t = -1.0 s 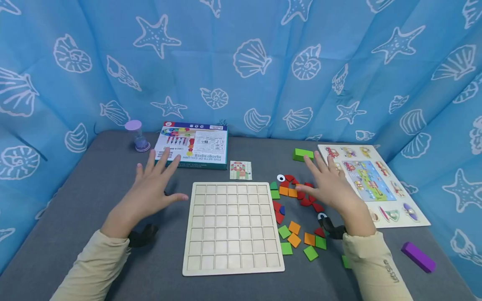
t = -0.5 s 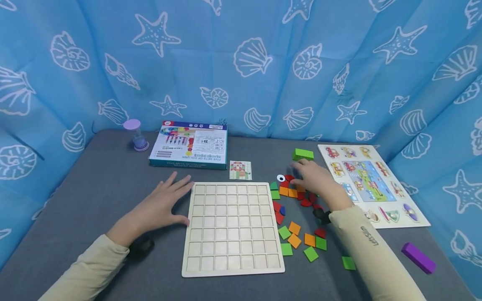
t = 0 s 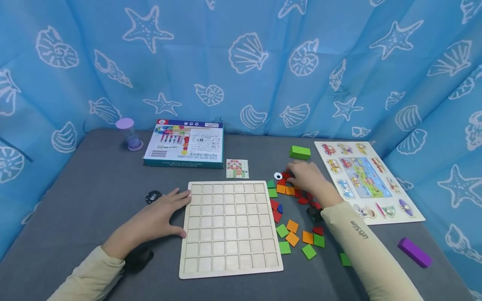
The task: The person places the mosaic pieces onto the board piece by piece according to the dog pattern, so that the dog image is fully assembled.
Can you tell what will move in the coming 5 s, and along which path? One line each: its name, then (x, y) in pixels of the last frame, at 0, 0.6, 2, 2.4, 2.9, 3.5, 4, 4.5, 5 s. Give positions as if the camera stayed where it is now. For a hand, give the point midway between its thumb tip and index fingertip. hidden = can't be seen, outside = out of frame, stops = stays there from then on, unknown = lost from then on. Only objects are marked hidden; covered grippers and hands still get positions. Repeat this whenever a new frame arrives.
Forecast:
red quarter-circle tile: (287, 176) (288, 173) (207, 188) stops
orange square tile: (290, 191) (290, 191) (290, 191) (290, 191) (290, 191) (264, 182) (220, 186) stops
right hand: (292, 176) (292, 176) (211, 190) (232, 185) (293, 193) (266, 185) (223, 188) (221, 189) (281, 181)

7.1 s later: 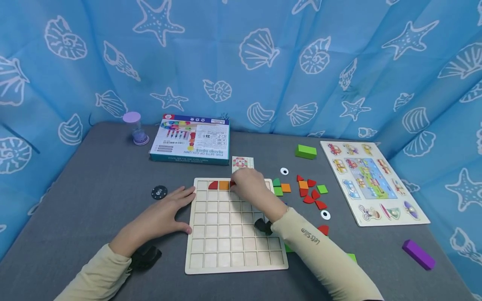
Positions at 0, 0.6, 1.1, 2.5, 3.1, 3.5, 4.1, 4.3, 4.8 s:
red quarter-circle tile: (280, 203) (280, 203) (280, 203) (280, 203) (280, 202) (281, 203) (246, 189) (219, 189) (201, 195)
right hand: (236, 188) (288, 179) (297, 186) (284, 200) (282, 204) (285, 205) (252, 193) (225, 194) (208, 197)

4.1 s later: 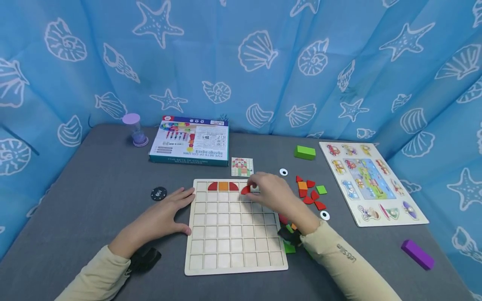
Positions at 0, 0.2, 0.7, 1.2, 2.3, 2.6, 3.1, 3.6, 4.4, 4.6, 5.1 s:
red quarter-circle tile: (246, 190) (219, 190) (200, 196) stops
green square tile: (277, 191) (277, 191) (277, 191) hidden (279, 196) (272, 189) (204, 202) (200, 207) stops
right hand: (252, 193) (224, 194) (207, 198) (234, 186) (282, 198) (273, 192) (208, 203) (203, 209) (280, 208) (287, 219) (287, 218)

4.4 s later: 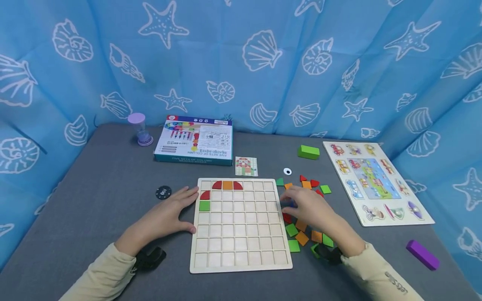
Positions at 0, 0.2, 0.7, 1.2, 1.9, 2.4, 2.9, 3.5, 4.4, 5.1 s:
red quarter-circle tile: (287, 218) (287, 217) (288, 214) (288, 208) (204, 216) stops
round white eye tile: (288, 171) (288, 171) (288, 171) (288, 171) (288, 171) (288, 171) (288, 171) (287, 171) (221, 193) (216, 195)
right hand: (284, 207) (292, 218) (291, 217) (286, 210) (206, 218) (205, 216) (236, 196) (290, 171) (224, 194) (226, 191)

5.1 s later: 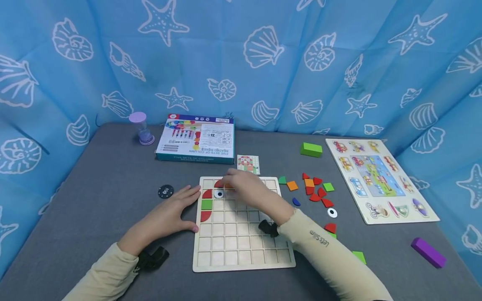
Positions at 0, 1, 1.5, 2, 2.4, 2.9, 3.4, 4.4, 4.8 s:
small red triangle tile: (305, 176) (304, 175) (303, 172) (299, 172) (243, 191) (227, 194) stops
round white eye tile: (332, 212) (332, 212) (332, 212) (332, 212) (332, 212) (332, 212) (332, 212) (323, 206) (262, 187)
right hand: (228, 190) (309, 175) (306, 175) (299, 175) (246, 193) (231, 197) (253, 191) (321, 208) (263, 192)

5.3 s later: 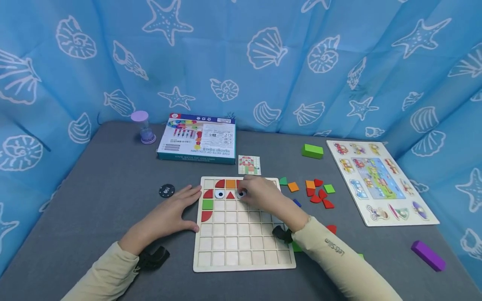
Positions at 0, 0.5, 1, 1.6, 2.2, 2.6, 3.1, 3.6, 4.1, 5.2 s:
red quarter-circle tile: (310, 191) (310, 191) (310, 191) (310, 192) (311, 192) (309, 190) (304, 195) (301, 196) (302, 194) (218, 206)
right hand: (244, 198) (260, 191) (248, 196) (292, 185) (312, 193) (310, 196) (307, 196) (304, 197) (305, 196) (222, 208)

